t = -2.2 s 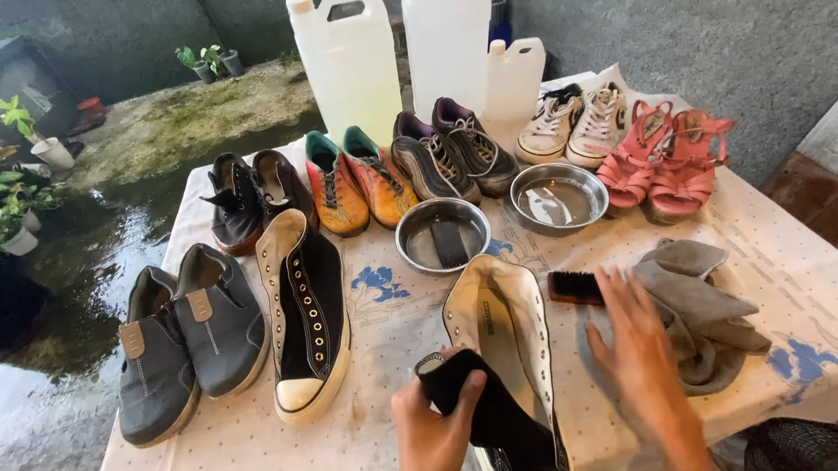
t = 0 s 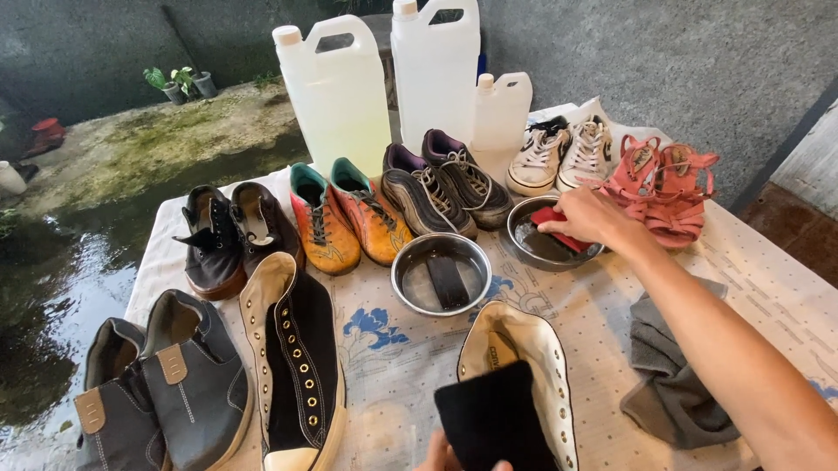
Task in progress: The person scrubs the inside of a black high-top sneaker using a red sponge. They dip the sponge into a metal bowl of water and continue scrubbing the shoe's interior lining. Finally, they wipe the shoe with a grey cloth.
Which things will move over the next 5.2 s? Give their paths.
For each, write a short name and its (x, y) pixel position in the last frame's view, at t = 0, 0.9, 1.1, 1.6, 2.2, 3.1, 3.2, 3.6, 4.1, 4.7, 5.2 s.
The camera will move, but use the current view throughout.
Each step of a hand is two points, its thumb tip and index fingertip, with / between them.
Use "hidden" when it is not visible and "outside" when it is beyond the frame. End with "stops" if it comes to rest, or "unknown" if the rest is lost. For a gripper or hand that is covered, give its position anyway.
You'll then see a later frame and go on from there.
red-backed shoe brush: (560, 229) (554, 181) (561, 162) (565, 180) (548, 205) (554, 147) (588, 70) (553, 204) (607, 139) (580, 176) (547, 203)
black high-top sneaker: (515, 406) (519, 407) (524, 403) (532, 408) (531, 409) (534, 427) (530, 422) (523, 414) (529, 431) stops
left hand: (517, 458)/(478, 417) (549, 442)/(547, 404) (519, 398)/(525, 382) (505, 356)/(487, 335) (510, 342)/(497, 339) (519, 340)/(508, 357) (518, 340)/(508, 351) (511, 390)/(527, 347) (540, 448)/(540, 396) (537, 375)/(511, 411) (550, 367)/(543, 406)
right hand: (543, 232)/(572, 234) (551, 193)/(551, 163) (560, 174)/(564, 146) (564, 189)/(567, 160) (548, 211)/(538, 194) (552, 162)/(545, 132) (586, 65)/(578, 42) (555, 215)/(536, 191) (617, 137)/(611, 103) (574, 189)/(565, 172) (560, 204)/(552, 186)

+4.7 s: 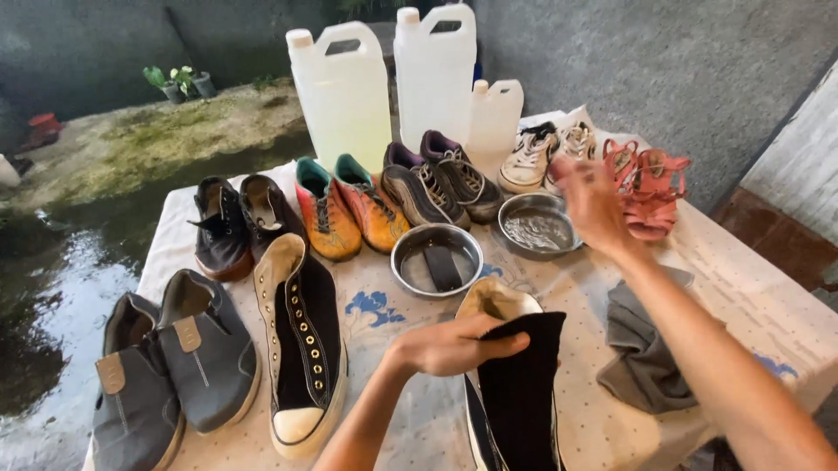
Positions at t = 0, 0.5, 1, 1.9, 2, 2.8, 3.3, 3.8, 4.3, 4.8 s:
red-backed shoe brush: (563, 170) (534, 194) (537, 193) (547, 189) (548, 189) (552, 199) (564, 181) (547, 184) (574, 207) (597, 289)
black high-top sneaker: (513, 386) (513, 382) (514, 388) (517, 379) (517, 375) (513, 380) (515, 381) (517, 378) (518, 384) (520, 408)
left hand: (519, 334)/(496, 365) (530, 322)/(524, 360) (534, 279)/(546, 330) (521, 301)/(536, 341) (523, 298)/(514, 341) (519, 302)/(542, 346) (522, 300)/(544, 338) (517, 292)/(561, 313) (556, 292)/(562, 304) (506, 334)/(514, 271)
right hand: (558, 181)/(550, 167) (545, 196)/(539, 179) (554, 157)/(554, 153) unknown

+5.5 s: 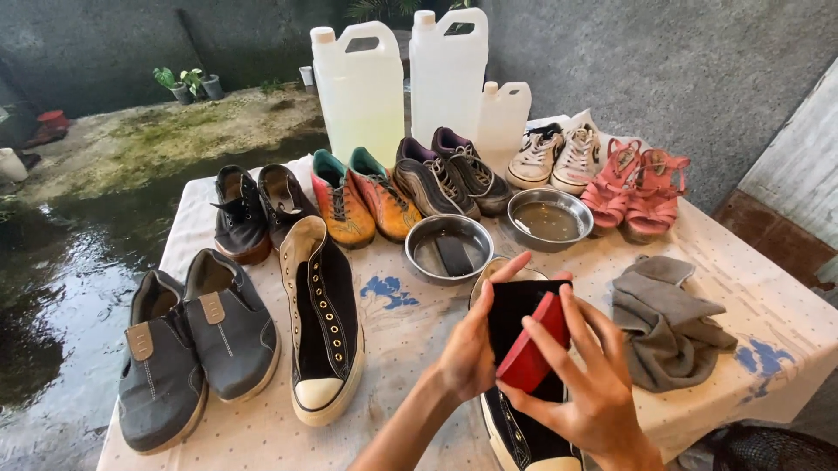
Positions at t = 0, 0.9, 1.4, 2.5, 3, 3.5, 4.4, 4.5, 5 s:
red-backed shoe brush: (533, 344) (520, 315) (519, 298) (528, 309) (524, 333) (536, 337) (562, 328) (580, 305) (582, 299)
left hand: (492, 281)/(529, 256) (484, 275)/(520, 244) (462, 270)/(526, 248) (450, 267)/(532, 249) (474, 280)/(534, 249) (498, 286)/(528, 246) (506, 291)/(543, 264) (506, 290)/(543, 258) (494, 282)/(534, 251)
right hand: (505, 374)/(533, 319) (496, 345)/(523, 279) (491, 328)/(528, 257) (496, 345)/(533, 282) (499, 363)/(534, 295) (511, 362)/(550, 299) (527, 366)/(567, 300) (536, 348)/(581, 283) (531, 340)/(575, 277)

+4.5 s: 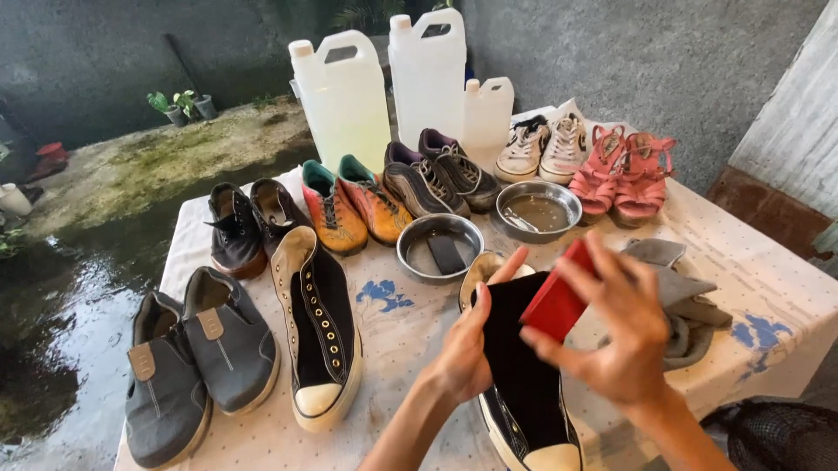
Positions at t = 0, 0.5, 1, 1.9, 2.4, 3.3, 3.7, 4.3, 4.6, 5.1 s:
red-backed shoe brush: (559, 293) (559, 287) (556, 293) (539, 348) (554, 337) (560, 347) (548, 372) (546, 373) (544, 371) (534, 389)
left hand: (486, 284)/(523, 249) (475, 277)/(515, 243) (469, 274)/(506, 239) (458, 276)/(485, 234) (473, 276)/(476, 233) (518, 305)/(505, 260) (491, 300)/(522, 287) (494, 301)/(522, 283) (505, 305)/(516, 275) (509, 297)/(520, 270)
right hand: (521, 338)/(558, 271) (514, 330)/(551, 265) (514, 342)/(544, 277) (506, 372)/(541, 317) (509, 377)/(550, 316) (512, 380)/(556, 329) (517, 405)/(549, 340) (521, 424)/(543, 341) (516, 421)/(540, 344) (518, 429)/(528, 357)

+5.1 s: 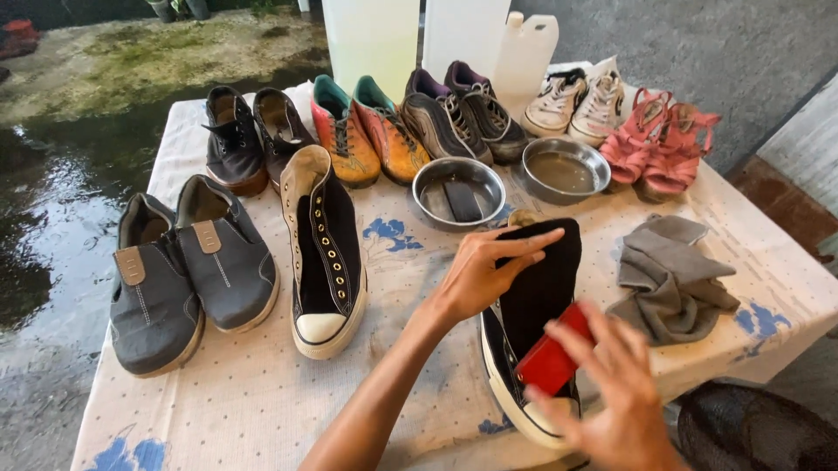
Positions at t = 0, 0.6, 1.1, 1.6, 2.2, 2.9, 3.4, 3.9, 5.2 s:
red-backed shoe brush: (555, 352) (576, 328) (561, 358) (563, 319) (576, 331) (566, 325) (541, 356) (533, 320) (564, 318)
left hand: (541, 256)/(562, 229) (536, 256)/(561, 230) (510, 251)/(562, 242) (503, 256)/(553, 243) (514, 254)/(542, 239) (521, 249)/(543, 228) (545, 248)/(565, 229) (551, 247)/(569, 228) (550, 239)/(566, 221)
right hand: (530, 388)/(554, 319) (560, 383)/(562, 315) (567, 405)/(527, 334) (564, 386)/(536, 314) (580, 395)/(548, 326) (568, 387)/(541, 315) (550, 399)/(510, 322) (544, 380)/(507, 299) (559, 379)/(543, 301)

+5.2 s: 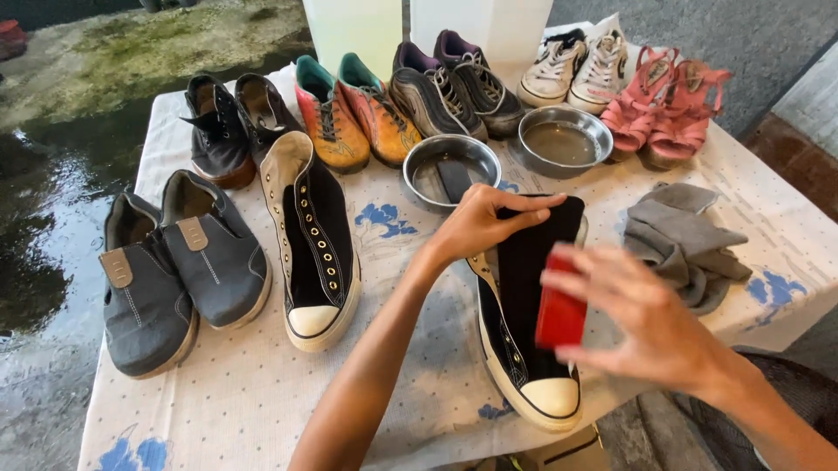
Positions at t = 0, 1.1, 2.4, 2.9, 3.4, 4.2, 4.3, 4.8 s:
red-backed shoe brush: (562, 301) (530, 312) (552, 304) (568, 328) (551, 319) (525, 272) (526, 260) (545, 262)
left hand: (545, 219)/(562, 198) (549, 208)/(563, 161) (548, 191)/(553, 190) (549, 190)/(553, 193) (549, 189)/(554, 193) (541, 187)/(554, 184) (540, 185)/(553, 184) (522, 210)/(544, 194)
right hand: (558, 365)/(539, 285) (536, 358)/(503, 293) (554, 373)/(527, 298) (577, 384)/(541, 316) (557, 381)/(521, 303) (528, 323)/(500, 259) (528, 314)/(505, 248) (539, 315)/(527, 239)

